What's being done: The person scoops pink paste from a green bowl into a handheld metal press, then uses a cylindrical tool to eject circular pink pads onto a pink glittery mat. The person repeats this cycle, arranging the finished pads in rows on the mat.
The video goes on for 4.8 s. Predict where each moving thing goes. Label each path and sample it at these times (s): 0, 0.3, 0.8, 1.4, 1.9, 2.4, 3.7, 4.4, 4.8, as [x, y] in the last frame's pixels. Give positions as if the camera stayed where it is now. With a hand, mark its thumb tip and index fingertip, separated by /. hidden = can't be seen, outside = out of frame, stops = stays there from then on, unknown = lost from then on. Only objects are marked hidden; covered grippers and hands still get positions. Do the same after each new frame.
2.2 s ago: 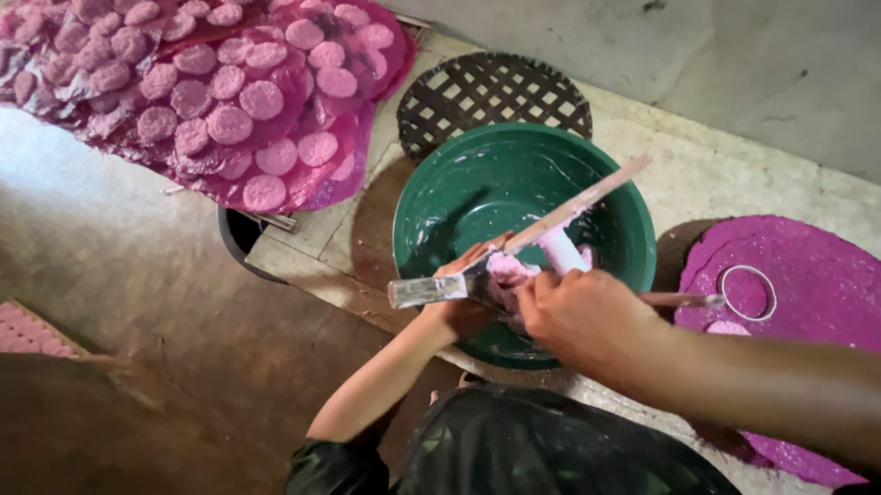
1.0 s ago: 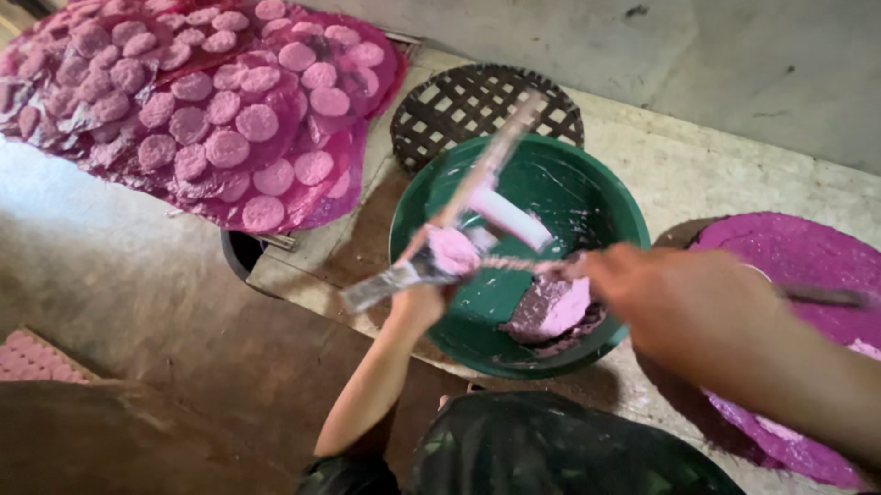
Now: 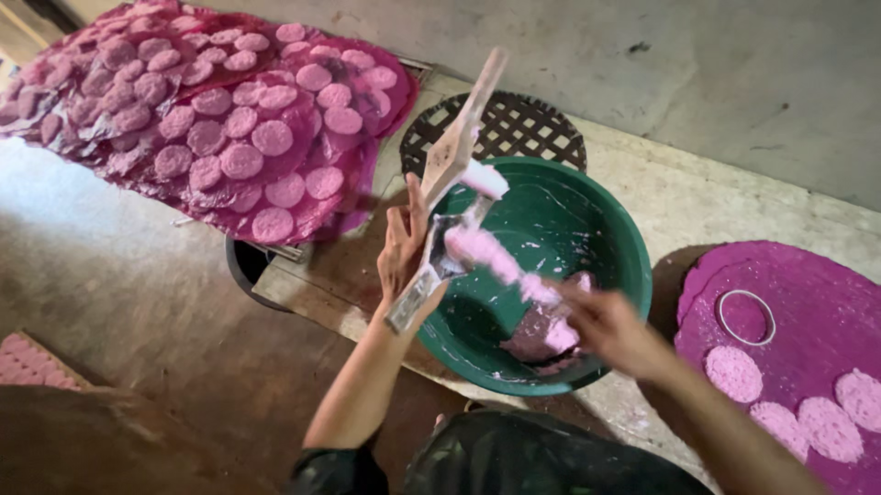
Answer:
handheld metal press with plunger and brass nozzle: [443, 227] [460, 247] [582, 286] outside outside outside [859, 350] [832, 324] [803, 320]
long wooden paste stick: [540, 289] [558, 288] [573, 269] [590, 247] stops
round glittery pink mat: [798, 360] [798, 360] [798, 360] [798, 360] [798, 360] [811, 354] [876, 326] stops
left hand: [449, 238]/[408, 178] [468, 257]/[444, 199] [551, 343]/[565, 322] outside [859, 454]/[869, 428] [713, 334]/[676, 289] [756, 244]/[776, 245] [722, 239]/[739, 243] [708, 231]/[723, 239]
right hand: [558, 313]/[534, 280] [595, 300]/[568, 280] [745, 310]/[742, 213] outside outside outside outside outside [852, 357]/[837, 391]

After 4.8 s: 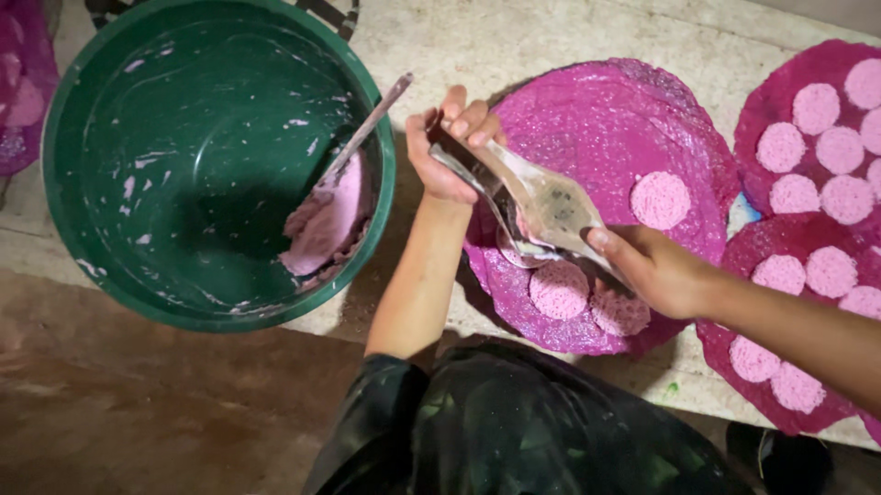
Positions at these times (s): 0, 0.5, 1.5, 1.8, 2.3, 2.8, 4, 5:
handheld metal press with plunger and brass nozzle: [544, 206] [556, 201] [718, 233] [715, 232] [585, 213] [549, 162] [539, 153] [719, 224]
thin white ring mold: [523, 241] [523, 241] [533, 236] [532, 177] hidden hidden [515, 193] [510, 204]
left hand: [426, 114]/[444, 122] [446, 105]/[467, 113] [517, 274]/[532, 193] [524, 217]/[523, 131] [519, 111]/[546, 85] [447, 70]/[458, 88] [455, 62]/[457, 85] [512, 229]/[496, 165]
right hand: [591, 236]/[591, 266] [610, 221]/[612, 258] [771, 304]/[679, 255] [770, 304]/[670, 259] [636, 232]/[604, 270] [592, 173]/[602, 229] [586, 159]/[597, 202] [747, 297]/[664, 282]

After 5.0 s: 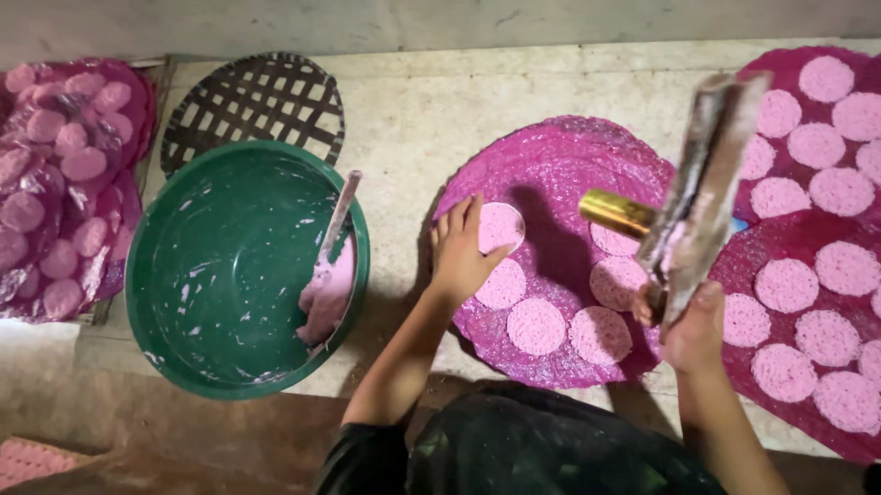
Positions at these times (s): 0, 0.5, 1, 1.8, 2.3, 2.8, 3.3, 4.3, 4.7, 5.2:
handheld metal press with plunger and brass nozzle: [686, 220] [749, 251] [806, 291] [478, 492] [207, 458] [153, 314] [145, 357] [100, 324] [168, 314] [112, 299]
long wooden paste stick: [335, 227] [335, 227] [335, 227] [335, 227] [335, 227] [348, 204] [375, 246] [343, 272] [357, 236] [230, 282]
thin white ring mold: [497, 228] [516, 227] [568, 254] [544, 283] stops
left hand: [504, 250]/[480, 196] [531, 256]/[497, 196] [572, 297]/[567, 278] [520, 374]/[542, 326] [322, 342]/[328, 307] [191, 350]/[192, 334] [176, 360]/[145, 338] [110, 310]/[53, 286] [184, 312]/[169, 285] [145, 303]/[84, 277]
right hand: [720, 287]/[650, 284] [777, 326]/[709, 303] [836, 368]/[753, 334] outside/[537, 464] outside/[279, 490] [233, 263]/[189, 230] [325, 278]/[337, 282] [230, 310]/[243, 298] [209, 320]/[203, 303] [137, 333]/[86, 305]

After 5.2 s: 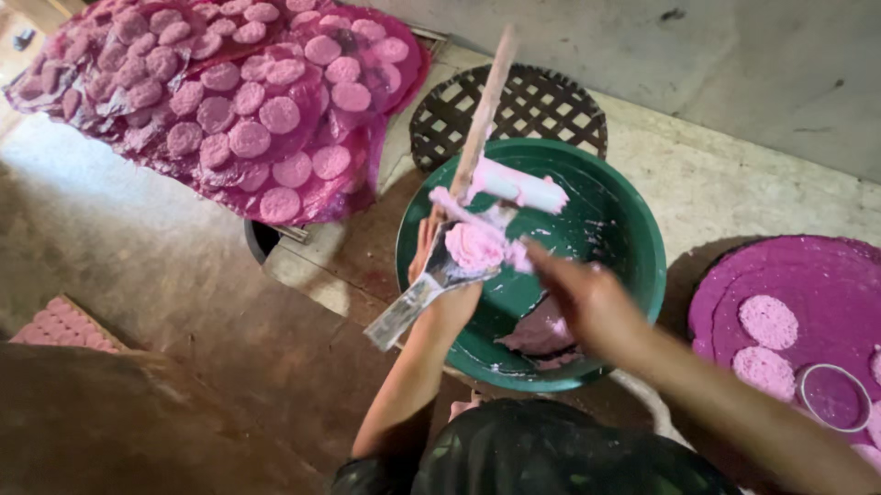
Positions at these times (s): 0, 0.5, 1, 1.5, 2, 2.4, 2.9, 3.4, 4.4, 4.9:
handheld metal press with plunger and brass nozzle: [461, 231] [462, 223] [496, 271] [491, 264] [464, 231] [470, 217] [452, 194] [629, 304] outside outside
long wooden paste stick: [523, 257] [527, 279] [634, 278] [632, 273] [519, 259] [534, 268] [540, 286] [591, 282] [691, 275] [691, 275]
left hand: [483, 248]/[453, 201] [481, 235]/[464, 192] [516, 288]/[507, 244] [502, 285]/[504, 243] [484, 245]/[463, 203] [486, 239]/[470, 196] [479, 229]/[472, 223] [595, 366]/[624, 338] outside [878, 260]/outside
right hand: [539, 280]/[516, 234] [546, 301]/[530, 264] [552, 297]/[550, 279] [543, 301]/[539, 283] [539, 284]/[519, 239] [553, 290]/[544, 256] [569, 314]/[555, 272] [697, 303]/[682, 246] outside outside

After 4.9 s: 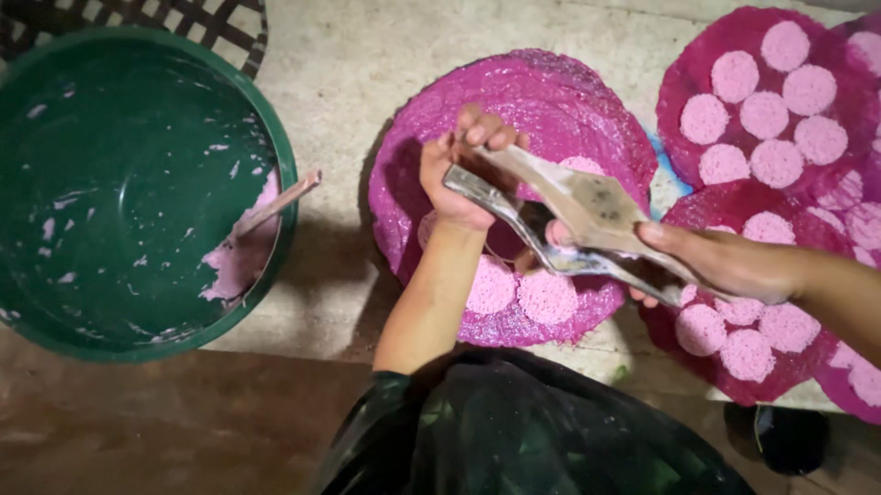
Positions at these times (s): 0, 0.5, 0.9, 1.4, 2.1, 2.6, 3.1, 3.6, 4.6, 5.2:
handheld metal press with plunger and brass nozzle: [578, 220] [533, 219] [531, 191] [548, 207] [548, 201] [720, 249] [717, 262] [717, 267] [679, 229] [527, 157]
thin white ring mold: [507, 241] [507, 241] [507, 241] [507, 241] [507, 241] [510, 243] [510, 243] [508, 244] [519, 182] [526, 192]
left hand: [442, 135]/[464, 128] [415, 142]/[424, 146] [415, 111]/[435, 118] [441, 128]/[460, 129] [454, 111]/[486, 115] [519, 279]/[541, 251] [516, 278]/[539, 249] [517, 273]/[510, 209] [529, 179]/[507, 129] [423, 78]/[439, 96]
right hand: [643, 229]/[631, 279] [580, 226]/[605, 282] [582, 215]/[598, 243] [597, 215]/[612, 262] [613, 252]/[579, 233] [758, 331]/[693, 266] [755, 346]/[684, 282] [755, 352]/[688, 281] [725, 308]/[651, 272] [576, 164]/[588, 209]

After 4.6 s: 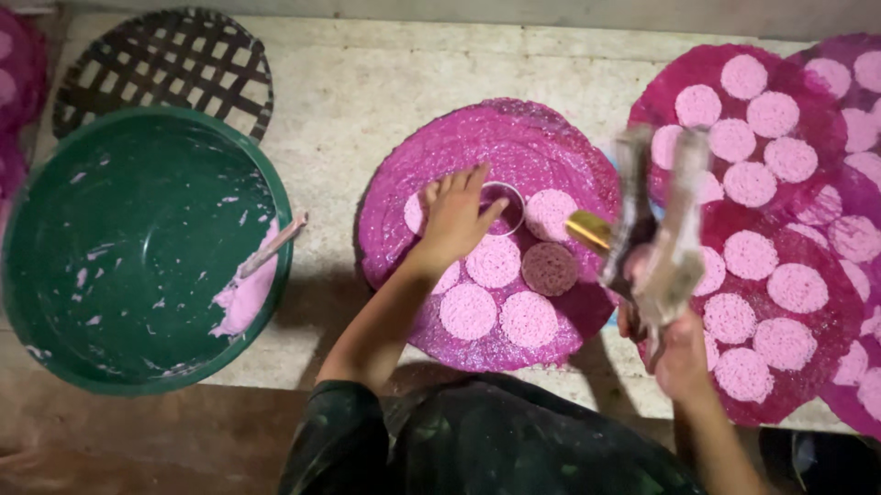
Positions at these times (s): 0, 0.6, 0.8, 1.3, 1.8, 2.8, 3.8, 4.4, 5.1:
handheld metal press with plunger and brass nozzle: [647, 247] [496, 186] [498, 195] [493, 180] [500, 176] [590, 199] [714, 244] [570, 453] outside
thin white ring mold: [497, 208] [485, 220] [485, 220] [485, 220] [485, 220] [476, 226] [494, 209] [479, 171] [479, 171]
left hand: [508, 204]/[487, 159] [398, 123]/[413, 137] [406, 138]/[418, 154] [403, 116]/[413, 132] [417, 118]/[424, 134] [458, 259]/[467, 231] [514, 237]/[484, 179] [566, 449]/[596, 417] [234, 484]/[251, 473]
right hand: [689, 325]/[628, 290] [538, 191]/[563, 231] [540, 196]/[570, 241] [532, 189]/[551, 211] [544, 183]/[561, 218] [640, 264]/[591, 265] [741, 324]/[673, 303] outside/[682, 450] outside

